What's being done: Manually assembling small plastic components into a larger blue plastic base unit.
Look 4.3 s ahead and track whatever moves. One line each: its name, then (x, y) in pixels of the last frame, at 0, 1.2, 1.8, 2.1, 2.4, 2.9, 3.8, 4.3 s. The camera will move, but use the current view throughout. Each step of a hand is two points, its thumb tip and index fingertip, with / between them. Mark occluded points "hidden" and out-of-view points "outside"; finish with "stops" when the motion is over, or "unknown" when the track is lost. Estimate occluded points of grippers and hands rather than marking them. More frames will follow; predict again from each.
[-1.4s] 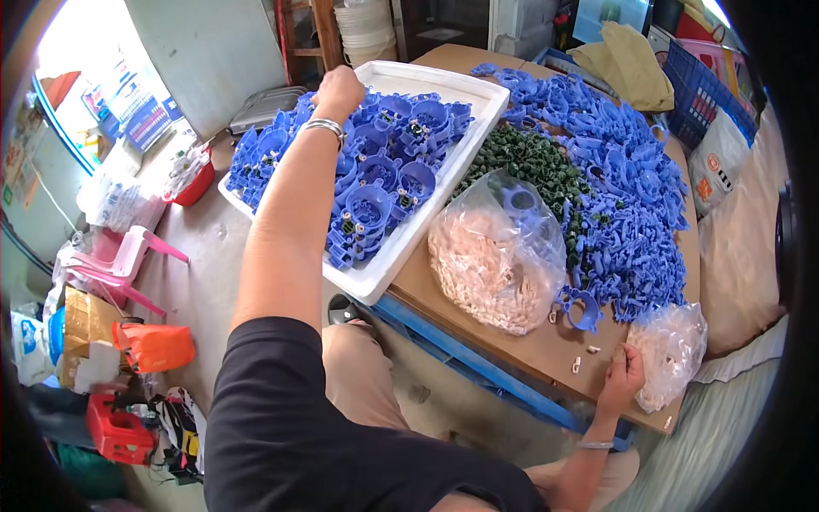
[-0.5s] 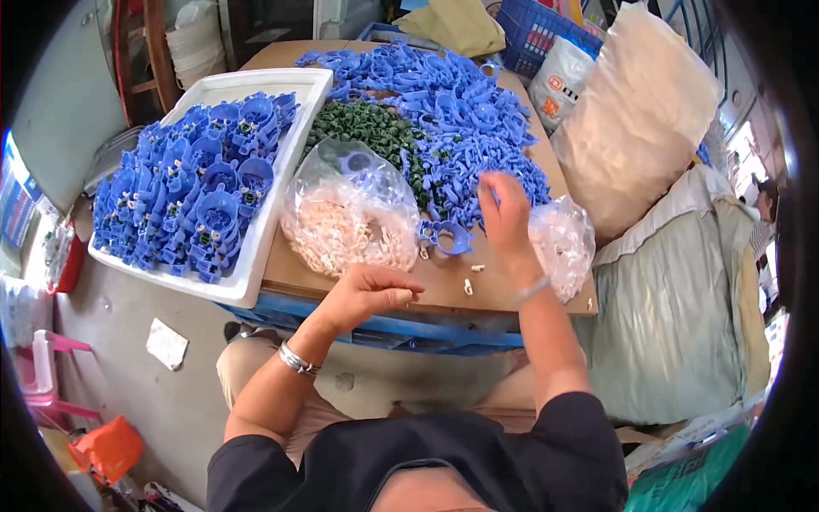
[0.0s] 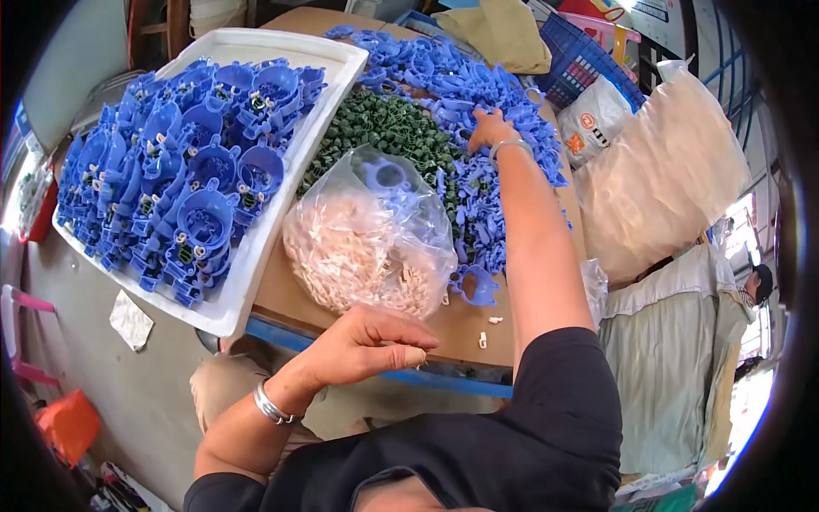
bunch of blue plastic shells: (471, 124) (451, 221) (463, 220) stops
left hand: (418, 361)/(432, 346) (421, 345)/(434, 333) (422, 343)/(435, 334) (429, 344)/(442, 335) (420, 350)/(435, 338) (423, 350)/(440, 335) (425, 354)/(439, 337) (416, 355)/(431, 341)
right hand: (473, 150)/(476, 114) (438, 195)/(436, 168) (542, 147)/(542, 147) (527, 132)/(533, 130) (506, 134)/(503, 120) (517, 130)/(519, 131) (480, 101)/(492, 92) (484, 122)/(482, 102)

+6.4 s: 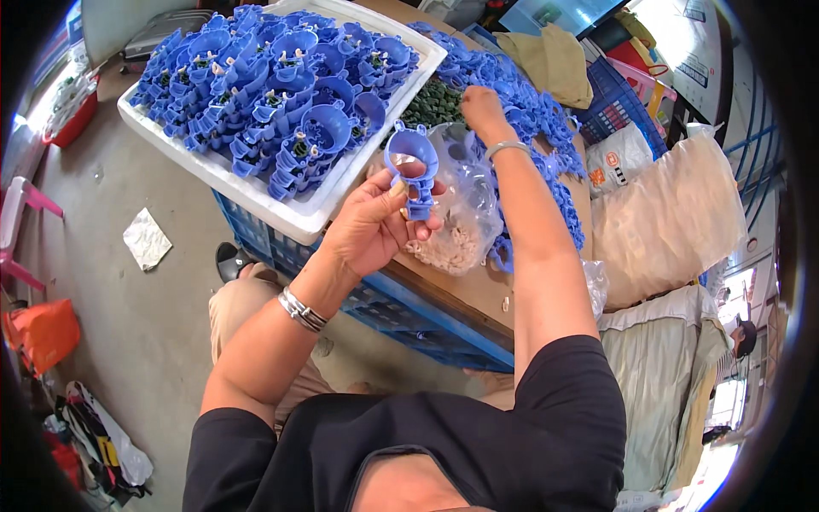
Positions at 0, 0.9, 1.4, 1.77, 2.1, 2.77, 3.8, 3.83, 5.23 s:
blue ring-shaped plastic base: (413, 169) (506, 292) (529, 298) (528, 303) (529, 307) (531, 304) (525, 308) (526, 307) (531, 295)
small dark green plastic insert: hidden (498, 310) (530, 318) (521, 318) (518, 322) (529, 320) (516, 324) (517, 324) (520, 315)
left hand: (404, 185)/(421, 167) (488, 299)/(505, 300) (516, 307)/(527, 299) (513, 299)/(523, 303) (515, 301)/(522, 309) (516, 309)/(526, 303) (514, 309)/(519, 312) (514, 308)/(519, 312) (516, 304)/(527, 292)
right hand: (466, 103)/(463, 100) (509, 318)/(516, 301) (536, 328)/(550, 316) (525, 329)/(534, 316) (527, 328)/(531, 315) (534, 327)/(538, 321) (525, 327)/(530, 322) stops

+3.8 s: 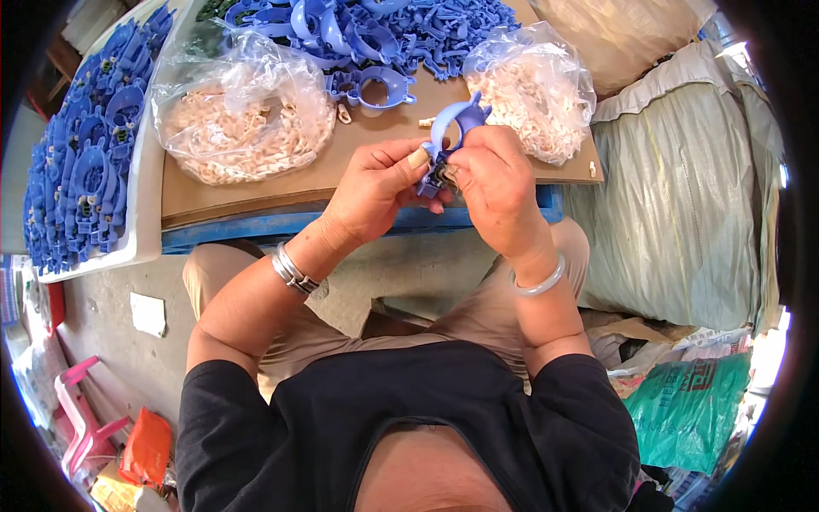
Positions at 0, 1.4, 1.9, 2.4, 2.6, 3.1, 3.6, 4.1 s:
blue ring-shaped plastic base: (448, 138) (435, 119) (439, 123) (450, 138) (447, 134) (441, 128) (441, 124) (437, 120)
small dark green plastic insert: (442, 173) (435, 158) (435, 159) (440, 173) (440, 172) (433, 162) (444, 153) (434, 153)
left hand: (424, 152)/(448, 149) (413, 147)/(433, 118) (411, 144)/(434, 120) (420, 152)/(445, 134) (418, 148)/(444, 135) (408, 138)/(432, 124) stops

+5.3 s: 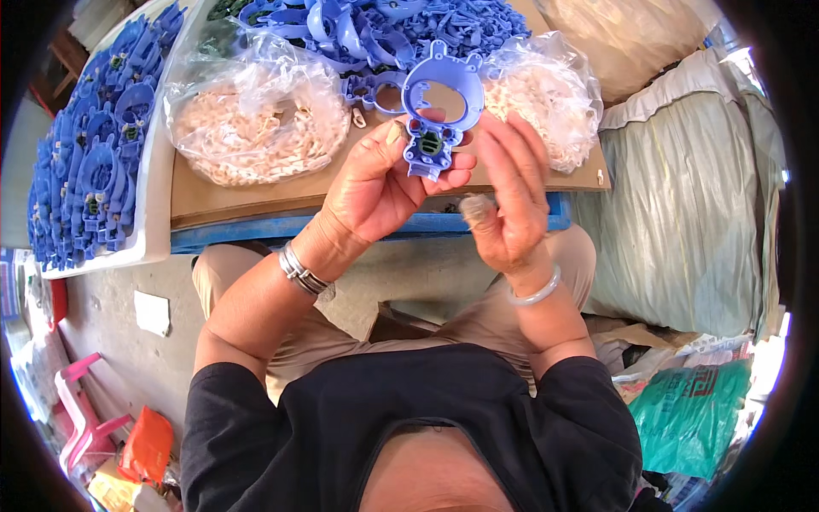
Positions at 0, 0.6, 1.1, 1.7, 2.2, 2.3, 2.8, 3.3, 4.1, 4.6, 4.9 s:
blue ring-shaped plastic base: (438, 110) (444, 114) (452, 104) (448, 89) (435, 115) (438, 117) (467, 152) (457, 144) (457, 137) (455, 133) (464, 139)
small dark green plastic insert: (430, 143) hidden hidden hidden (429, 144) (429, 148) (436, 164) (443, 181) (442, 169) (442, 165) hidden
small cream plastic clip: hidden hidden hidden hidden (446, 141) (444, 144) (448, 152) (451, 160) (453, 157) (455, 155) (452, 161)
left hand: (396, 126)/(434, 111) (408, 134)/(435, 117) (420, 126)/(446, 113) (411, 115)/(437, 107) (405, 133)/(433, 115) (408, 135)/(434, 114) (437, 166)/(459, 151) (429, 154)/(457, 144) (424, 145)/(457, 138) (418, 140)/(452, 132) (430, 156)/(460, 140)
right hand: (461, 198)/(474, 136) (313, 155)/(302, 145) (293, 118)/(295, 118) (293, 78)/(301, 76) (467, 147)/(456, 137) (464, 154)/(456, 143) (479, 177)/(474, 173) (467, 172)/(461, 161) (476, 167)/(458, 148) (474, 163)/(470, 148) (467, 172)/(465, 156)

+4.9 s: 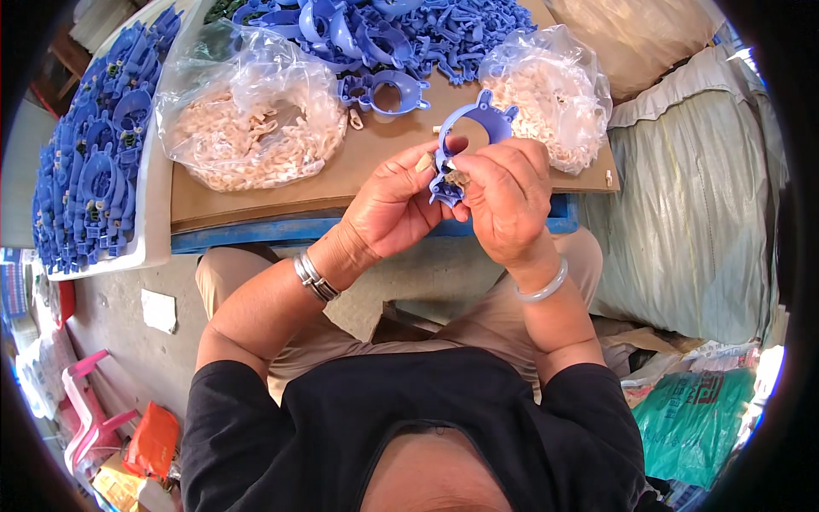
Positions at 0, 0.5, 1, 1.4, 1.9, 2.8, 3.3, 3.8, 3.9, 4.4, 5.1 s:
blue ring-shaped plastic base: (466, 141) (464, 139) (468, 146) (461, 153) (460, 152) (463, 136) (466, 142) (462, 141) (459, 140) (466, 143) (407, 100)
small dark green plastic insert: hidden hidden hidden (442, 179) (445, 183) (447, 171) hidden hidden hidden hidden (399, 131)
small cream plastic clip: (453, 164) (448, 163) (452, 169) (450, 164) (455, 167) (443, 158) (447, 169) (445, 166) (442, 168) (450, 169) (388, 118)
left hand: (430, 159)/(463, 141) (427, 161)/(457, 134) (427, 154)/(459, 139) (430, 150)/(457, 154) (432, 151)/(458, 149) (424, 149)/(452, 130) (430, 160)/(456, 136) (427, 149)/(453, 138) (419, 145)/(445, 136) (431, 157)/(455, 146) (367, 110)/(393, 99)
right hand: (469, 175)/(466, 158) (469, 175)/(468, 158) (467, 188)/(468, 170) (473, 183)/(468, 168) (481, 182)/(475, 166) (475, 173)/(470, 155) (468, 188)/(468, 169) (468, 175)/(462, 162) (465, 178)/(461, 165) (471, 178)/(470, 168) (578, 96)/(573, 80)

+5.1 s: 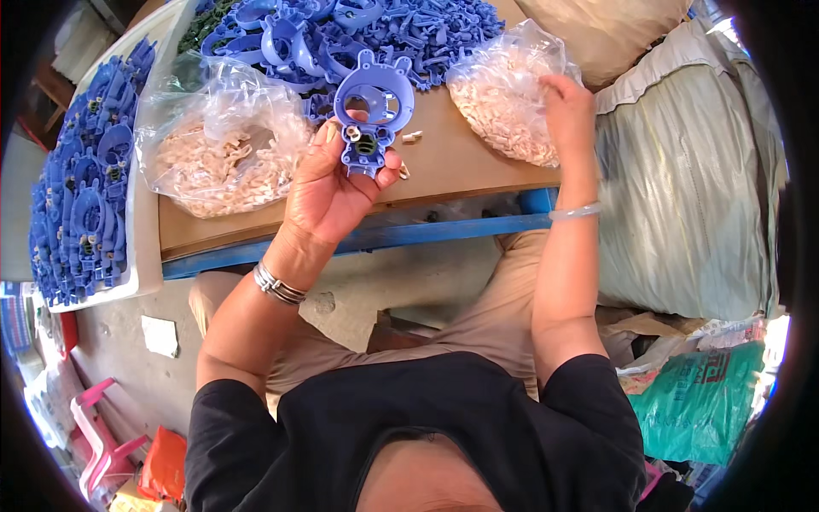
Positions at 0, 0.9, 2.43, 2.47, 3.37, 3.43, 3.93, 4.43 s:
blue ring-shaped plastic base: (371, 113) (370, 119) (371, 116) (371, 115) (374, 114) (375, 115) (408, 134) (398, 128)
small dark green plastic insert: (366, 145) (362, 149) (365, 147) (365, 146) (367, 145) (366, 145) (399, 165) (389, 160)
small cream plastic clip: (353, 133) (352, 138) (354, 134) (354, 134) (356, 132) (356, 133) (386, 153) (377, 146)
small cream plastic clip: hidden hidden (459, 159) (459, 159) (458, 154) (457, 153) (429, 171) (427, 164)
left hand: (332, 128)/(358, 114) (331, 134)/(355, 120) (334, 127)/(359, 117) (334, 127)/(359, 118) (336, 124)/(359, 116) (336, 125)/(359, 116) (364, 142)/(394, 132) (351, 138)/(387, 129)
right hand: (549, 87)/(544, 71) (480, 81)/(478, 77) (476, 162)/(459, 148) (482, 159)/(466, 145) (480, 157)/(464, 147) (476, 156)/(460, 146) (447, 170)/(442, 159) (445, 171)/(435, 156)

